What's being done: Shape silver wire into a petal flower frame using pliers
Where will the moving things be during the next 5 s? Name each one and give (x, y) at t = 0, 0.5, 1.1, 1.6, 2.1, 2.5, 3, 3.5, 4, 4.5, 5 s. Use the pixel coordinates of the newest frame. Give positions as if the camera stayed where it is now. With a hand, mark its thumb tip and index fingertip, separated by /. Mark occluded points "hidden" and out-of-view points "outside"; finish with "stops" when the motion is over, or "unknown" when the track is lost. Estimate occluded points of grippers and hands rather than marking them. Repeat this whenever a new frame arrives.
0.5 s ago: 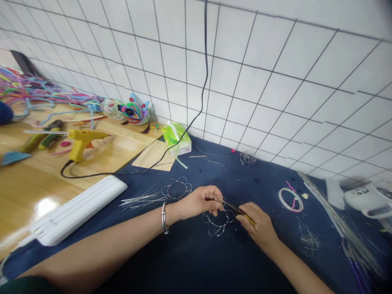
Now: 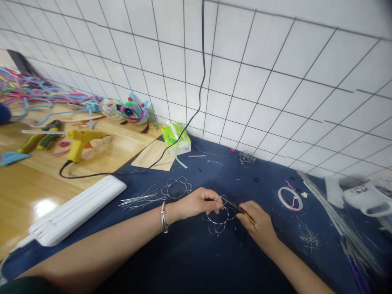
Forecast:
right hand: (240, 215)/(239, 209) (239, 216)/(237, 209) (240, 218)/(238, 208) (239, 219)/(238, 209) (239, 222)/(237, 211) (240, 223)/(239, 209) (240, 223)/(240, 209) (239, 221)/(239, 210) (238, 223)/(238, 211) stops

